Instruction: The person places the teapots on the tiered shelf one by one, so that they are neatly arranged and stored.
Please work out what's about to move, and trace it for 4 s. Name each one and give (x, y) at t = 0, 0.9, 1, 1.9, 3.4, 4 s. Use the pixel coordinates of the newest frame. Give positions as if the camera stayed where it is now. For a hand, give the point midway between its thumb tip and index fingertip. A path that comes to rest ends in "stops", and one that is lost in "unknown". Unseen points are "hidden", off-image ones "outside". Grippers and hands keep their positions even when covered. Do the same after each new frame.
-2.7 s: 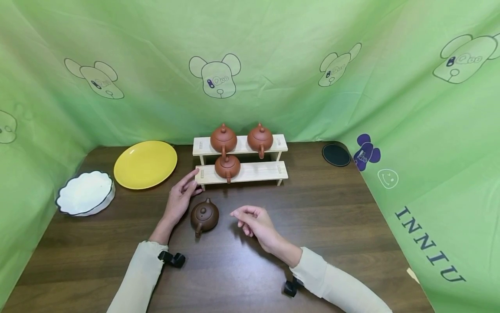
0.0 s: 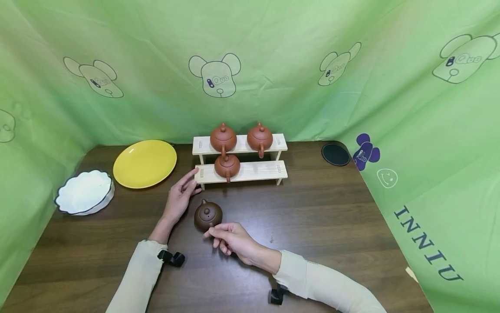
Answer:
dark brown clay teapot: (208, 216) (214, 215) (217, 213) (240, 200) (265, 170) (264, 164)
right hand: (208, 237) (216, 235) (217, 234) (242, 221) (267, 183) (267, 175)

